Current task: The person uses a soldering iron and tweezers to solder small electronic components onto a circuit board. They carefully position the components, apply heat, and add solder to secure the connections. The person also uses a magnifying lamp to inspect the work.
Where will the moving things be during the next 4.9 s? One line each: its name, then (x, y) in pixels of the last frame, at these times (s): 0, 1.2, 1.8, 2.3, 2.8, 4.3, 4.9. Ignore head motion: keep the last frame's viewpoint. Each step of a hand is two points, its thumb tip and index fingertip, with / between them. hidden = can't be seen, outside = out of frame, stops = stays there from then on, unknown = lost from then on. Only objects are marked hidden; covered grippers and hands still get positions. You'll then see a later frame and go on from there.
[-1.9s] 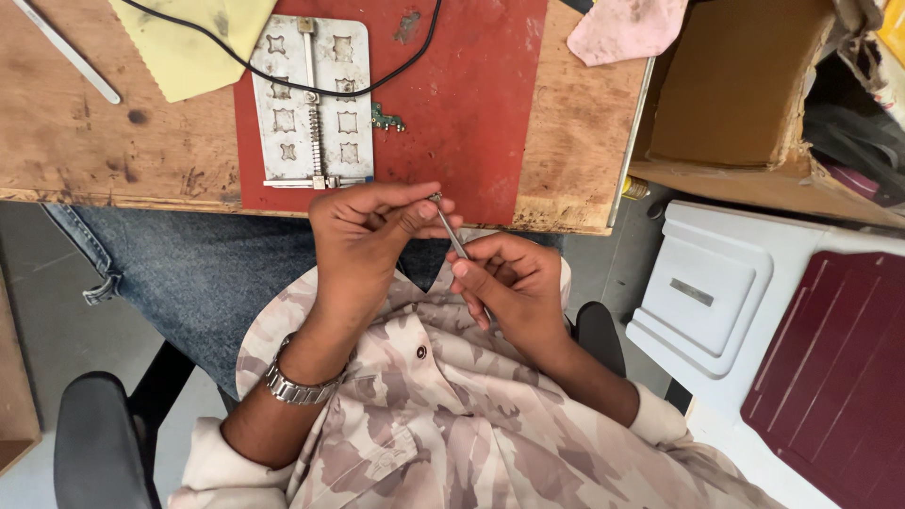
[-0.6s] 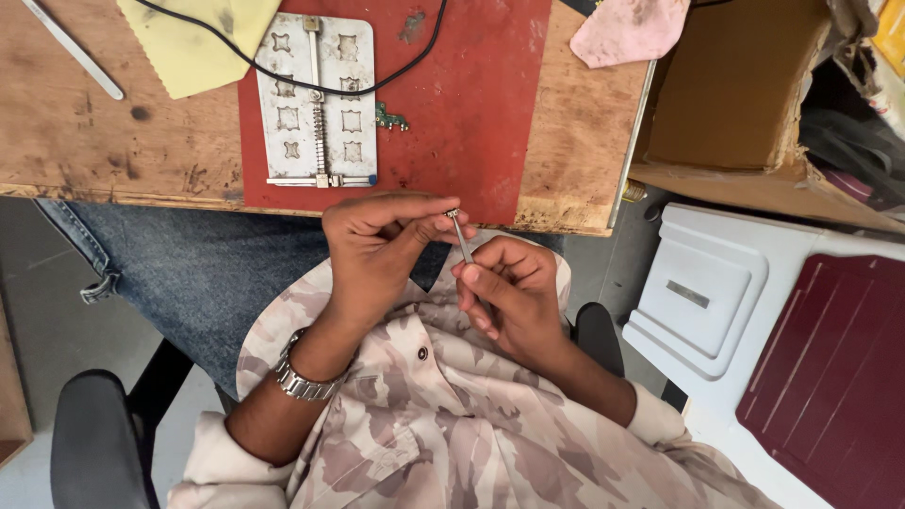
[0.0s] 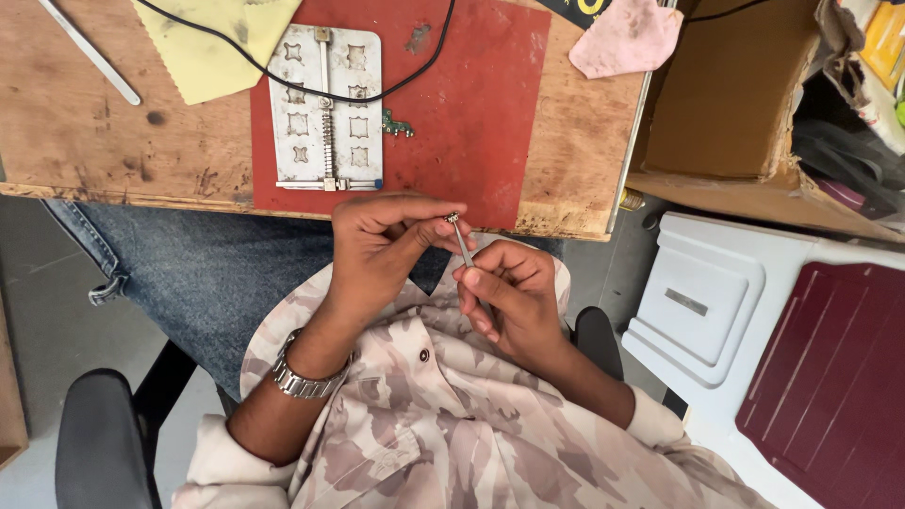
metal tweezers: (467, 254) (476, 253) (527, 265) (510, 266) (505, 268) (503, 272) (507, 292)
tiny metal connector: (452, 218) (463, 213) (520, 225) (499, 227) (493, 228) (491, 240) (487, 271)
left hand: (448, 221)/(460, 206) (447, 223)/(452, 190) (478, 243)/(486, 208) (487, 238)/(494, 211) (484, 234)/(486, 201) (478, 243)/(490, 230) (485, 278)/(493, 254)
right hand: (475, 272)/(468, 281) (486, 265)/(481, 281) (535, 268)/(549, 299) (519, 267)/(533, 298) (520, 270)/(525, 301) (502, 281)/(499, 266) (507, 282)/(512, 274)

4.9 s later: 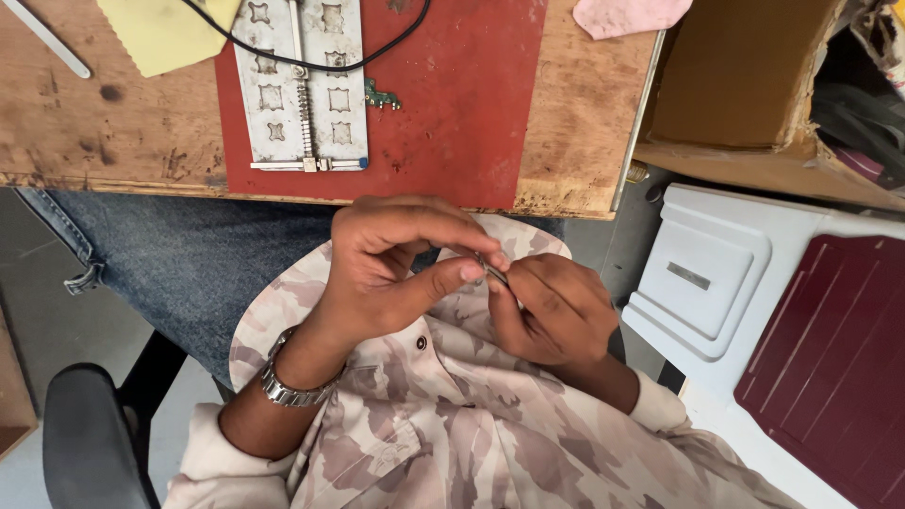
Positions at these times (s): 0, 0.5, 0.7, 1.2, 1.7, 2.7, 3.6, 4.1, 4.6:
metal tweezers: (502, 280) (501, 280) (500, 278) (496, 274) (476, 268) (488, 240) (514, 198) (523, 178) (545, 142)
tiny metal connector: (479, 259) (479, 265) (480, 260) hidden hidden (472, 175) (520, 132) (553, 98) (566, 54)
red work mat: (427, 85) (427, 85) (427, 85) (427, 85) (427, 85) (427, 85) (427, 85) (424, 56) (434, 47)
metal circuit board holder: (303, 82) (303, 82) (303, 82) (303, 82) (303, 82) (303, 82) (303, 82) (303, 82) (334, 82)
left hand: (477, 268)/(486, 242) (478, 269)/(489, 245) (479, 265)/(491, 237) (476, 253)/(480, 239) (457, 243)/(460, 230) (309, 176)/(293, 160) (175, 121)/(171, 145) (261, 157)/(248, 153) (292, 139)/(281, 133)
right hand: (502, 269)/(507, 261) (508, 270)/(516, 268) (503, 270)/(514, 276) (490, 272)/(509, 276) (473, 281)/(481, 280) (484, 228)/(487, 238) (512, 183)/(513, 194) (534, 155)/(535, 162) (551, 114)/(551, 126)

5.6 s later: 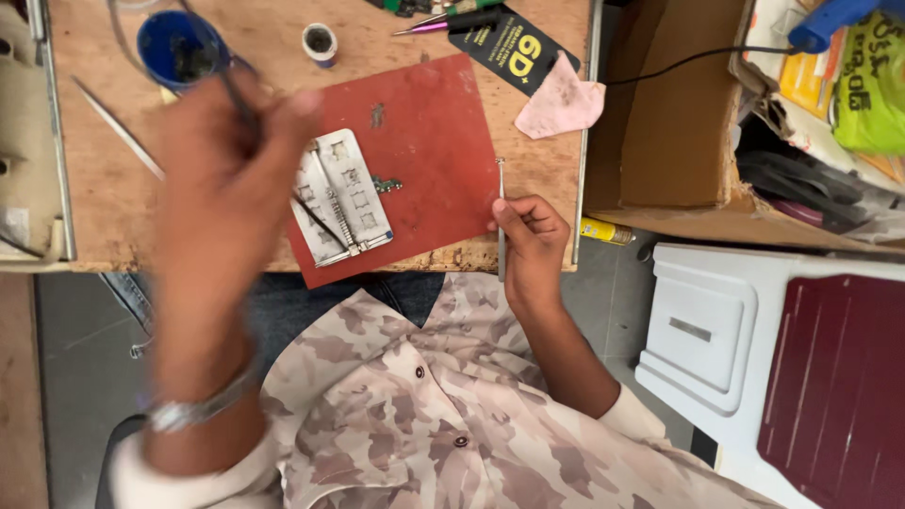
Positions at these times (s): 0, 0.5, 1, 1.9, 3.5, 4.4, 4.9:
metal tweezers: (502, 223) (500, 224) (505, 231) (502, 232) (497, 227) (270, 407) (150, 302)
black soldering iron cord: (257, 130) (94, 170) (173, 200) stops
black hot air gun handpiece: hidden hidden hidden hidden outside outside (181, 289)
left hand: (299, 113)/(274, 150) (153, 279)/(96, 227) outside outside outside unknown
right hand: (501, 204)/(502, 211) (497, 206)/(498, 211) (504, 211)/(506, 217) (499, 218)/(500, 223) (495, 209)/(495, 214) (292, 394)/(304, 385) (142, 336)/(157, 295)

